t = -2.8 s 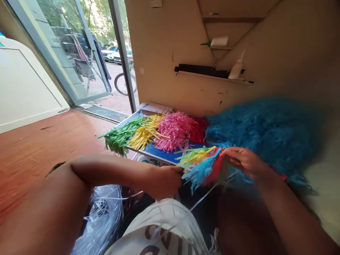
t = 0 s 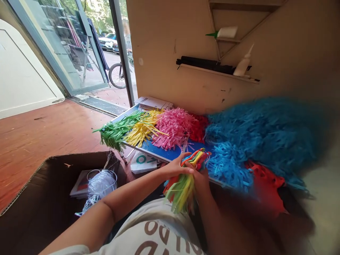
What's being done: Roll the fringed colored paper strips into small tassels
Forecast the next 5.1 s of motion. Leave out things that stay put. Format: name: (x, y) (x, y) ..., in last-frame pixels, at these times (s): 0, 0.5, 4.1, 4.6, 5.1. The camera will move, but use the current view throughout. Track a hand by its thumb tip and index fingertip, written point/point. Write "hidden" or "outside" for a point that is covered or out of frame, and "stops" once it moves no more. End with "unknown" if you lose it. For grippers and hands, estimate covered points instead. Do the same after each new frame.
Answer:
multicolored paper tassel garland on white string: (187, 178) (183, 180) (139, 148) (168, 170) (179, 176)
left hand: (194, 172)/(193, 154) (187, 182)/(188, 173) (147, 147)/(148, 145) unknown
right hand: (187, 161)/(187, 159) (182, 161)/(183, 160) (225, 200)/(220, 198) (201, 139)/(199, 139) (189, 152)/(185, 149)

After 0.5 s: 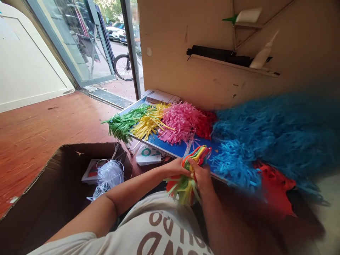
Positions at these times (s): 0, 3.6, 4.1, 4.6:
multicolored paper tassel garland on white string: (189, 174) (146, 141) (173, 164) (185, 171)
left hand: (193, 177)/(193, 168) (153, 140)/(154, 138) unknown
right hand: (189, 156)/(189, 155) (231, 197)/(226, 195) (210, 134)/(207, 135) (196, 147)/(192, 144)

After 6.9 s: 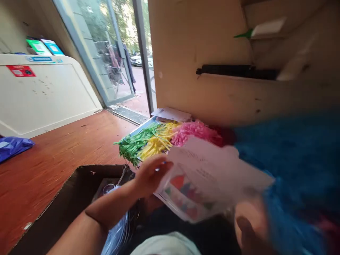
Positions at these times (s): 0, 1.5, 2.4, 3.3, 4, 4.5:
flat white printed packaging box: (210, 181) (208, 227) outside outside outside outside
left hand: (169, 160)/(169, 162) (224, 206)/(214, 200) unknown

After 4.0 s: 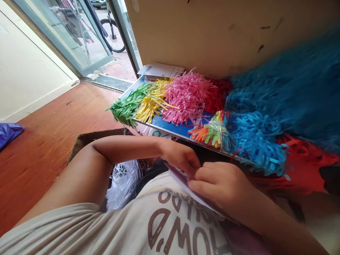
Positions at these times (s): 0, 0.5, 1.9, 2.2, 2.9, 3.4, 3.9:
flat white printed packaging box: (197, 193) (202, 204) (195, 158) (198, 157) (202, 176) (198, 177) (195, 173)
left hand: (200, 192)/(193, 187) (193, 196)/(188, 198) (207, 143)/(204, 144) (196, 145)/(193, 146) (193, 185)/(189, 190) (184, 187)/(176, 190) (181, 179)/(176, 186)
right hand: (197, 184)/(197, 192) (260, 192)/(247, 177) (205, 151)/(205, 150) (232, 187)/(227, 190) (223, 190)/(219, 186) (208, 176)/(215, 165) (205, 169)/(210, 167)

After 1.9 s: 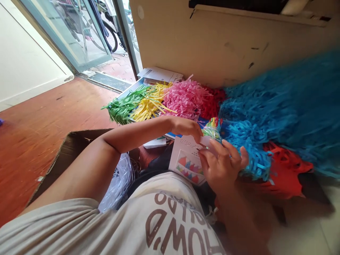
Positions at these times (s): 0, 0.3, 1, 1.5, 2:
flat white printed packaging box: (190, 160) (193, 159) (197, 177) (193, 178) (190, 174)
left hand: (202, 146)/(199, 147) (192, 148)/(189, 149) (188, 185)/(185, 189) (181, 187)/(172, 190) (177, 179)/(173, 186)
right hand: (200, 154)/(200, 153) (223, 189)/(219, 192) (215, 190)/(212, 186) (202, 177)/(209, 166) (199, 171)/(204, 169)

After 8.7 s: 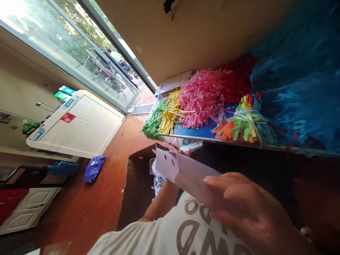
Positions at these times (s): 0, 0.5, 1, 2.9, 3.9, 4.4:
flat white printed packaging box: (192, 177) (190, 175) (196, 174) (210, 143) (212, 125) (209, 122)
right hand: (215, 212)/(222, 199) (217, 207)/(214, 204) (218, 202)/(219, 198) (259, 178)/(265, 170) (228, 157)/(242, 160) (225, 156)/(240, 159)

